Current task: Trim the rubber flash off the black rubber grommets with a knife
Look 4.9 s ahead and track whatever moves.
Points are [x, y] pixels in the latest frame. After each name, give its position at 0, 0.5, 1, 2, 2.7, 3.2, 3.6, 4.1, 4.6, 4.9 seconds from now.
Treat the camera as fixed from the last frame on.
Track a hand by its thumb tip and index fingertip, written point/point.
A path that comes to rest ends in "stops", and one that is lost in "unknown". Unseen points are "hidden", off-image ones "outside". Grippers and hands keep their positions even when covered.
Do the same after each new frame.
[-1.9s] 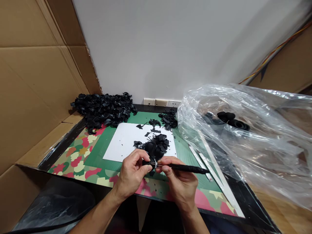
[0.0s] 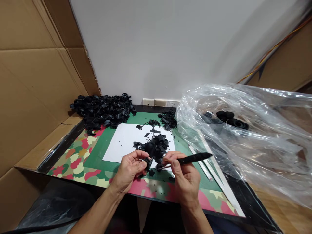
black-handled trimming knife: [186, 161] [164, 160] [162, 158] [155, 163] [172, 156] [153, 163] [141, 172] [190, 152] [180, 157] [167, 159]
black rubber grommet: [148, 164] [148, 163] [148, 164] [147, 166] [145, 159] [141, 155] [140, 155] [124, 148] [130, 150] [131, 150]
left hand: [150, 161]/[148, 156] [151, 164]/[147, 157] [150, 162]/[146, 158] [147, 164]/[150, 167] [147, 160]/[142, 155] [141, 153]/[139, 149] [142, 154]/[137, 151] [128, 145]/[123, 144] [131, 146]/[131, 145] [131, 146]/[130, 146]
right hand: [173, 158]/[168, 161] [155, 159]/[153, 159] [151, 160]/[152, 159] [158, 160]/[156, 162] [160, 155]/[159, 159] [145, 161]/[144, 163] [144, 165]/[141, 170] [172, 146]/[171, 155] [166, 152]/[170, 167] [161, 157]/[161, 157]

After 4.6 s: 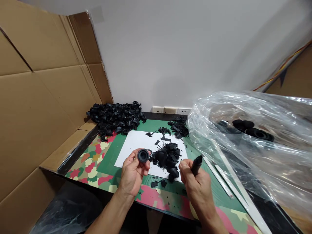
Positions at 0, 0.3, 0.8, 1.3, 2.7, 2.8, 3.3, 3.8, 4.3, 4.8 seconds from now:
black-handled trimming knife: [196, 166] [182, 168] [157, 175] [146, 176] [176, 163] [183, 162] [168, 178] [153, 178] [187, 163] [178, 169]
black rubber grommet: [143, 156] [144, 156] [147, 158] [149, 157] [146, 158] [146, 158] [153, 157] [157, 157] [148, 157] [144, 158]
left hand: [144, 152]/[144, 151] [144, 152]/[143, 151] [146, 153]/[145, 152] [150, 155]/[146, 153] [146, 152]/[147, 153] [146, 151]/[147, 152] [152, 151]/[151, 151] [157, 154]/[154, 152] [151, 152]/[150, 152] [146, 151]/[147, 153]
right hand: [180, 160]/[185, 176] [175, 165]/[174, 165] [160, 164]/[151, 163] [154, 162]/[152, 169] [174, 160]/[172, 162] [178, 159]/[177, 163] [169, 165]/[161, 162] [163, 164]/[158, 171] [181, 160]/[181, 166] [175, 163]/[168, 162]

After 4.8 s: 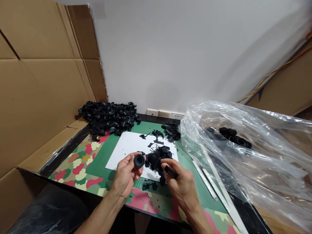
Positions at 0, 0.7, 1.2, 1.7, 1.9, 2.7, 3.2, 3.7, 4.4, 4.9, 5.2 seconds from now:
black-handled trimming knife: [172, 172] [197, 170] [188, 173] [255, 126] [262, 125] [172, 158] [173, 154] [164, 152] [161, 150] [173, 164] [214, 187]
black rubber grommet: [139, 161] [163, 149] [169, 149] [238, 119] hidden hidden hidden hidden hidden hidden hidden
black rubber grommet: hidden hidden hidden hidden hidden [160, 154] [152, 151] [154, 152] [153, 152] [157, 159] [188, 168]
ragged sheet of black rubber flash: hidden hidden hidden hidden hidden [153, 150] [144, 149] [147, 150] [149, 148] [151, 155] [140, 141]
left hand: [141, 154]/[142, 155] [167, 146]/[162, 145] [173, 145]/[169, 146] [160, 147]/[157, 144] [158, 149]/[158, 145] [155, 154]/[151, 152] [148, 147]/[142, 151] [155, 153]/[149, 151] [149, 151]/[149, 148] [152, 157]/[152, 152] [132, 146]/[134, 142]
right hand: [168, 167]/[162, 165] [187, 161]/[184, 164] [181, 166]/[175, 156] [241, 120]/[237, 118] [244, 121]/[250, 113] [169, 160]/[167, 158] [168, 151]/[168, 154] [156, 152]/[159, 159] [154, 148]/[162, 157] [162, 156]/[160, 162] [184, 158]/[179, 160]

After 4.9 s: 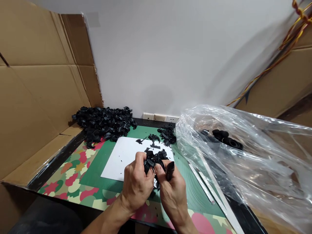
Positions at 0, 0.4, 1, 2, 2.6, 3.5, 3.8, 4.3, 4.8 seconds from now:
black-handled trimming knife: [170, 172] [211, 193] [183, 157] [159, 168] [181, 149] [166, 172] [175, 167] [164, 174] [174, 148]
black rubber grommet: [154, 167] [185, 175] [170, 162] [152, 164] [144, 163] [151, 163] [159, 166] [156, 171] [152, 170]
ragged sheet of black rubber flash: [148, 164] [135, 148] [137, 154] [129, 159] stops
left hand: [149, 164]/[149, 159] [128, 154]/[130, 150] [142, 149]/[142, 153] [158, 167]/[150, 165] [147, 162]/[143, 164] [152, 159]/[149, 165] [152, 161]/[147, 167] [161, 165]/[157, 165] [155, 165]/[152, 163]
right hand: [159, 163]/[157, 170] [180, 165]/[175, 166] [173, 155]/[173, 161] [159, 165]/[156, 167] [175, 152]/[176, 157] [157, 166]/[156, 165] [166, 163]/[164, 168] [164, 167]/[160, 172] [168, 146]/[172, 153]

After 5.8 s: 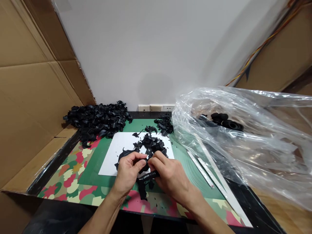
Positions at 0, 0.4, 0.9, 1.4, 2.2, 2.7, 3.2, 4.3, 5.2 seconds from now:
black-handled trimming knife: [149, 176] [177, 151] [160, 167] [167, 155] [158, 164] [152, 171] [145, 162] [152, 164] [167, 160]
black rubber grommet: [145, 164] [140, 164] [142, 157] [147, 163] [142, 161] [141, 164] [139, 160] [142, 161] [128, 157]
left hand: [149, 160]/[147, 157] [141, 156]/[141, 156] [141, 151]/[140, 155] [150, 166]/[150, 154] [149, 167]/[145, 155] [147, 162]/[144, 159] [147, 164]/[145, 159] [140, 155]/[146, 154] [126, 148]/[130, 147]
right hand: [154, 164]/[149, 168] [169, 149]/[172, 157] [149, 163]/[149, 156] [151, 155]/[153, 158] [151, 160]/[147, 156] [154, 164]/[146, 165] [154, 152]/[150, 154] [149, 160]/[146, 160] [165, 154]/[160, 155]

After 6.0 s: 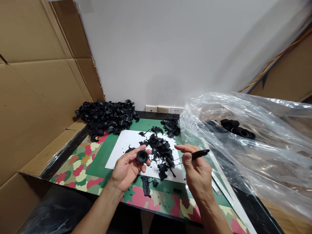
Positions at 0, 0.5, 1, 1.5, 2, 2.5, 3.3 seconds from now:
black-handled trimming knife: [194, 156] [190, 161] [183, 159] [187, 158] [184, 155] [162, 156] [164, 155]
black rubber grommet: [142, 157] [142, 159] [142, 158] [145, 159] [143, 156] [149, 159] [148, 163]
left hand: [139, 154]/[146, 147] [139, 153]/[146, 152] [140, 153]/[146, 154] [147, 157]/[148, 154] [140, 149]/[146, 157] [150, 156]/[148, 160] [149, 160]/[148, 165]
right hand: [185, 151]/[176, 148] [176, 154]/[170, 157] [167, 158]/[167, 157] [171, 157]/[171, 155] [174, 154]/[170, 160] [155, 154]/[155, 162] [151, 157]/[153, 165]

